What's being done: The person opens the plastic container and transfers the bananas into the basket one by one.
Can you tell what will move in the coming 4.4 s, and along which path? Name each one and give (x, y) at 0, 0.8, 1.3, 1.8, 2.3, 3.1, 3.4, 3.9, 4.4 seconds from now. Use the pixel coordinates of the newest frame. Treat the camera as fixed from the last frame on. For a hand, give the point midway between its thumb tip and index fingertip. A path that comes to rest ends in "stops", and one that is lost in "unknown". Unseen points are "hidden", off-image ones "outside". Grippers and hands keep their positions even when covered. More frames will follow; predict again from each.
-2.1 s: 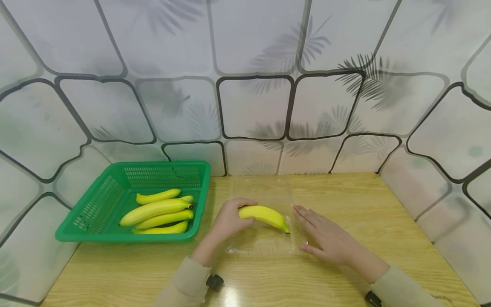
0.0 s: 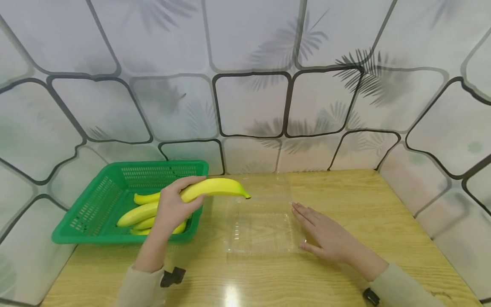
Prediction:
yellow banana: (216, 186) (188, 187) (171, 190) (160, 193) (157, 196) (158, 195) (158, 195) (157, 194) (162, 197)
left hand: (205, 187) (178, 189) (161, 192) (150, 195) (148, 197) (149, 198) (149, 197) (148, 197) (142, 195)

